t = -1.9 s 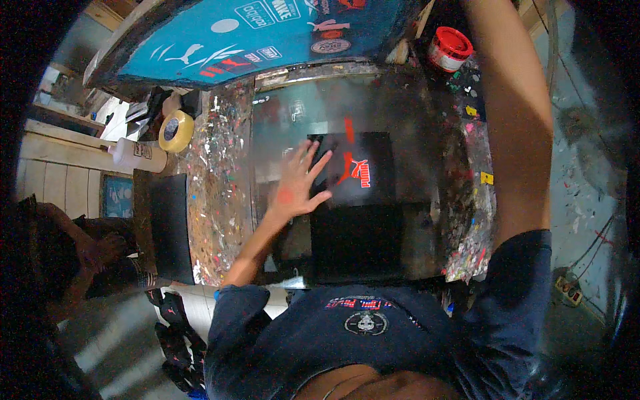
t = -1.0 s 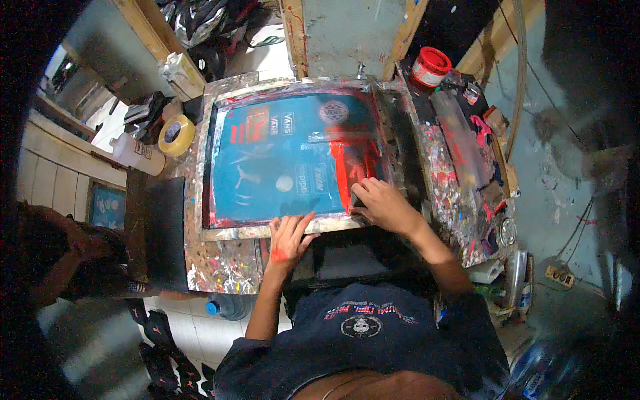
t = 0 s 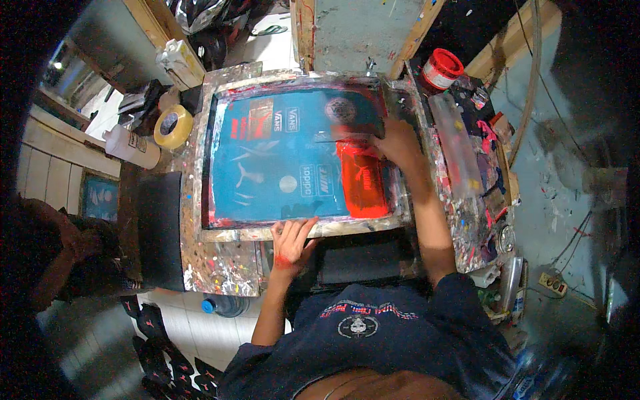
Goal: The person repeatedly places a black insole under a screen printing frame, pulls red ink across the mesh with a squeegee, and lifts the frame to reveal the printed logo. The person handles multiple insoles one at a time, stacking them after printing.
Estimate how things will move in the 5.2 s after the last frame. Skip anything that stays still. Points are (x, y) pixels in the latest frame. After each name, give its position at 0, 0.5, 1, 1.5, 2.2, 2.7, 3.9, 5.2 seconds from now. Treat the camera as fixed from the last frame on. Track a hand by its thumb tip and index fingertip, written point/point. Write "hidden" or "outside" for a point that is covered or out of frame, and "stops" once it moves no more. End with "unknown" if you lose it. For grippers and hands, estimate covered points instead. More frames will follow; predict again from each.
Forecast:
wooden screen printing frame with blue mesh: (298, 158) (297, 157) (300, 159) (300, 136) (282, 57) (268, 51) (297, 46) (304, 44)
small squeegee: (380, 143) (353, 136) (364, 213) (386, 162) hidden hidden hidden hidden
transparent alignment film with red logo: (455, 145) (455, 145) (455, 145) (455, 145) (455, 145) hidden (369, 157) (363, 154)
black insole sheet with logo: (360, 258) (360, 258) (360, 258) (360, 258) (344, 204) (140, 315) (140, 315) hidden
left hand: (314, 240)/(314, 217) (323, 241)/(310, 218) (318, 242)/(303, 217) (306, 196)/(282, 156) (304, 177)/(298, 171) (319, 152)/(300, 131) (322, 222)/(329, 173) (340, 201)/(337, 164)
right hand: (365, 135)/(379, 119) (351, 146)/(346, 127) (362, 224)/(362, 205) (391, 182)/(382, 136) (374, 32)/outside (381, 24)/outside outside outside

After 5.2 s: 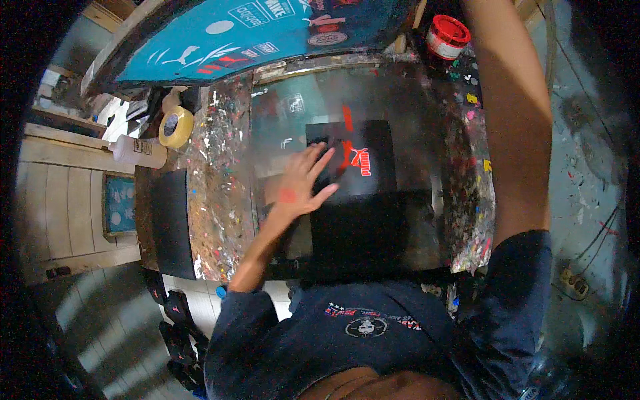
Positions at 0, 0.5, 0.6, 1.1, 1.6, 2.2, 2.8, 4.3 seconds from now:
wooden screen printing frame with blue mesh: (255, 35) (278, 136) (284, 146) (296, 143) (293, 147) (245, 66) (238, 50) (255, 45)
small squeegee: hidden (370, 174) (362, 193) (355, 123) (359, 198) hidden hidden hidden
transparent alignment film with red logo: (348, 138) (472, 137) (472, 137) (472, 137) (472, 137) (472, 137) (472, 137) (348, 143)
black insole sheet with logo: (352, 195) (352, 195) (352, 195) (352, 195) (352, 195) (355, 197) (291, 177) (174, 219)
left hand: (337, 188)/(331, 149) (310, 215)/(279, 165) (318, 226)/(299, 190) (325, 226)/(309, 198) (316, 228)/(288, 199) (328, 144)/(316, 122) (241, 155)/(234, 147) (327, 214)/(328, 159)
right hand: outside (353, 194)/(369, 155) (345, 213)/(361, 176) (347, 127)/(351, 113) (353, 218)/(355, 197) (321, 56)/outside outside outside

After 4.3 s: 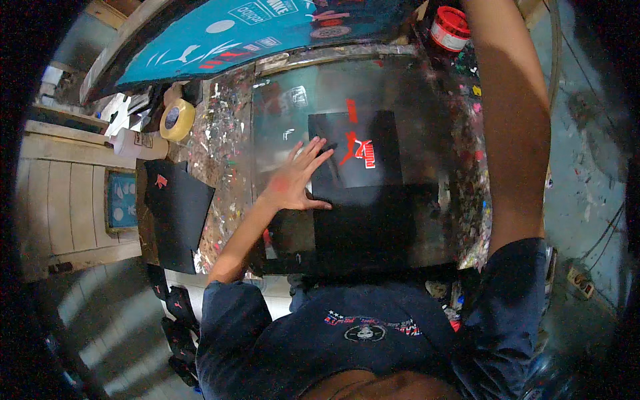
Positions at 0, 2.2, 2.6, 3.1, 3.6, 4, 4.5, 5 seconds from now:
wooden screen printing frame with blue mesh: (255, 30) (284, 130) (295, 135) (297, 139) (266, 120) (265, 37) (248, 32) (237, 40)
small squeegee: hidden (366, 178) (361, 147) (364, 189) (367, 124) hidden hidden hidden
transparent alignment film with red logo: (352, 132) (465, 116) stops
black insole sheet with logo: (358, 188) (358, 188) (358, 188) (358, 188) (358, 188) (361, 186) (253, 172) (184, 218)
left hand: (329, 207)/(331, 150) (310, 214)/(296, 173) (322, 218)/(308, 191) (320, 224)/(293, 197) (277, 172)/(222, 143) (336, 139)/(321, 116) (201, 159)/(187, 154) (474, 171)/(473, 161)
right hand: outside (346, 206)/(367, 166) (355, 158)/(360, 141) (364, 198)/(361, 182) (377, 145)/(356, 93) (322, 0)/outside outside outside

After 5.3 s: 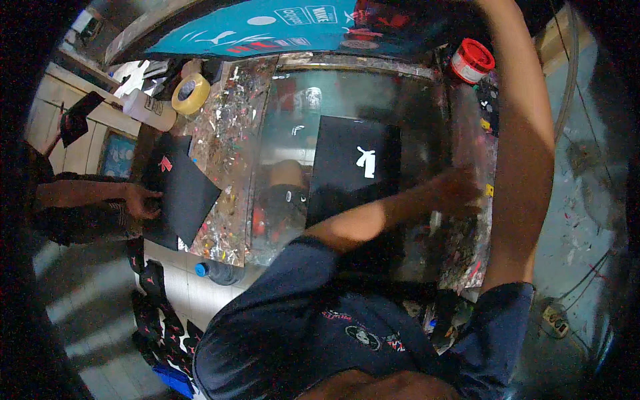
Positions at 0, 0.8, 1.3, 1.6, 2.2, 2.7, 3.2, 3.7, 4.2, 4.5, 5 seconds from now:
wooden screen printing frame with blue mesh: (290, 28) (293, 25) (291, 24) (290, 25) (291, 22) (298, 133) (308, 135) (303, 134) (303, 134) (287, 116) (299, 27)
small squeegee: hidden hidden hidden hidden hidden (359, 186) (382, 122) (369, 111) (359, 200) (369, 147) hidden
transparent alignment film with red logo: (465, 160) (360, 137) (367, 135) (371, 134) (379, 132) (473, 145) stops
black insole sheet with logo: (355, 180) (355, 180) (355, 180) (355, 180) (355, 180) (355, 180) (355, 180) (355, 180) (355, 180) (355, 180) (353, 193)
left hand: (457, 205)/(459, 194) (323, 204)/(330, 155) unknown
right hand: outside outside outside outside outside (342, 203)/(362, 178) (371, 127)/(383, 111) (362, 118)/(369, 98) (345, 220)/(356, 196) (357, 181)/(367, 125) outside

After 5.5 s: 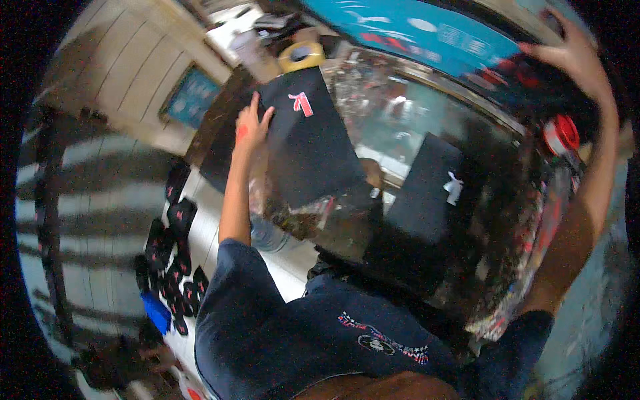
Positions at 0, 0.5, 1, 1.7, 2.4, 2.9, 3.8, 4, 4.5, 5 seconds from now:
wooden screen printing frame with blue mesh: (435, 35) (416, 40) (441, 27) (448, 42) (448, 42) (450, 43) (447, 36) (441, 31) (405, 137) (406, 140)
small squeegee: hidden hidden hidden hidden hidden hidden hidden hidden (442, 203) (463, 139)
transparent alignment film with red logo: (550, 215) (553, 210) (484, 160) (463, 165) (462, 163) (461, 164) (463, 163) (509, 188) (563, 202) (563, 202)
black insole sheet with logo: (305, 138) (256, 139) stops
left hand: (272, 108)/(258, 98) (524, 260)/(526, 250) (437, 208)/(444, 160) (392, 214)/(426, 170) (395, 213)/(426, 168) (395, 213)/(426, 168) (430, 198)/(442, 162) (484, 233)/(498, 195) (390, 222)/(390, 189) (386, 223)/(389, 194)
right hand: (533, 49)/(539, 10) (504, 44)/(526, 7) (518, 41)/(544, 18) (512, 29)/(534, 7) (513, 26)/(532, 13) (512, 27)/(527, 11) (513, 25)/(532, 7) (518, 54)/(541, 33) (435, 207)/(448, 196) (457, 145)/(465, 133)

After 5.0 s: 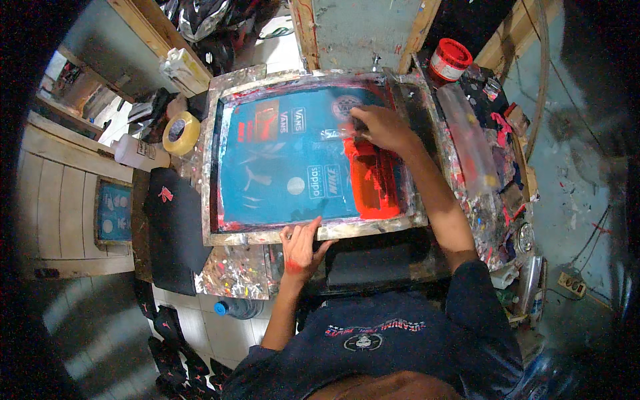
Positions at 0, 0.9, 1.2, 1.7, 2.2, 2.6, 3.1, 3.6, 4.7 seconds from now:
wooden screen printing frame with blue mesh: (305, 158) (305, 161) (284, 118) (289, 55) (278, 54) (276, 48) (286, 49) (291, 53) (293, 50)
small squeegee: (359, 124) (381, 216) (395, 96) hidden hidden hidden hidden hidden hidden
transparent alignment film with red logo: (467, 138) (467, 138) (467, 138) (467, 138) (467, 138) (467, 138) (458, 164) (378, 157) hidden
black insole sheet with logo: (368, 258) (368, 258) (368, 258) (363, 209) (235, 221) (185, 261) (185, 261) (185, 261) hidden
left hand: (331, 241)/(317, 217) (317, 241)/(293, 213) (289, 155)/(227, 136) (343, 167)/(328, 144) (198, 189)/(176, 178) (430, 170)/(426, 150) (430, 202)/(415, 191) (335, 226)/(341, 173) unknown
right hand: (356, 133)/(358, 117) (361, 244)/(371, 207) (381, 119)/(387, 57) (360, 16)/outside (379, 2)/outside (375, 13)/outside (370, 14)/outside (359, 1)/outside outside

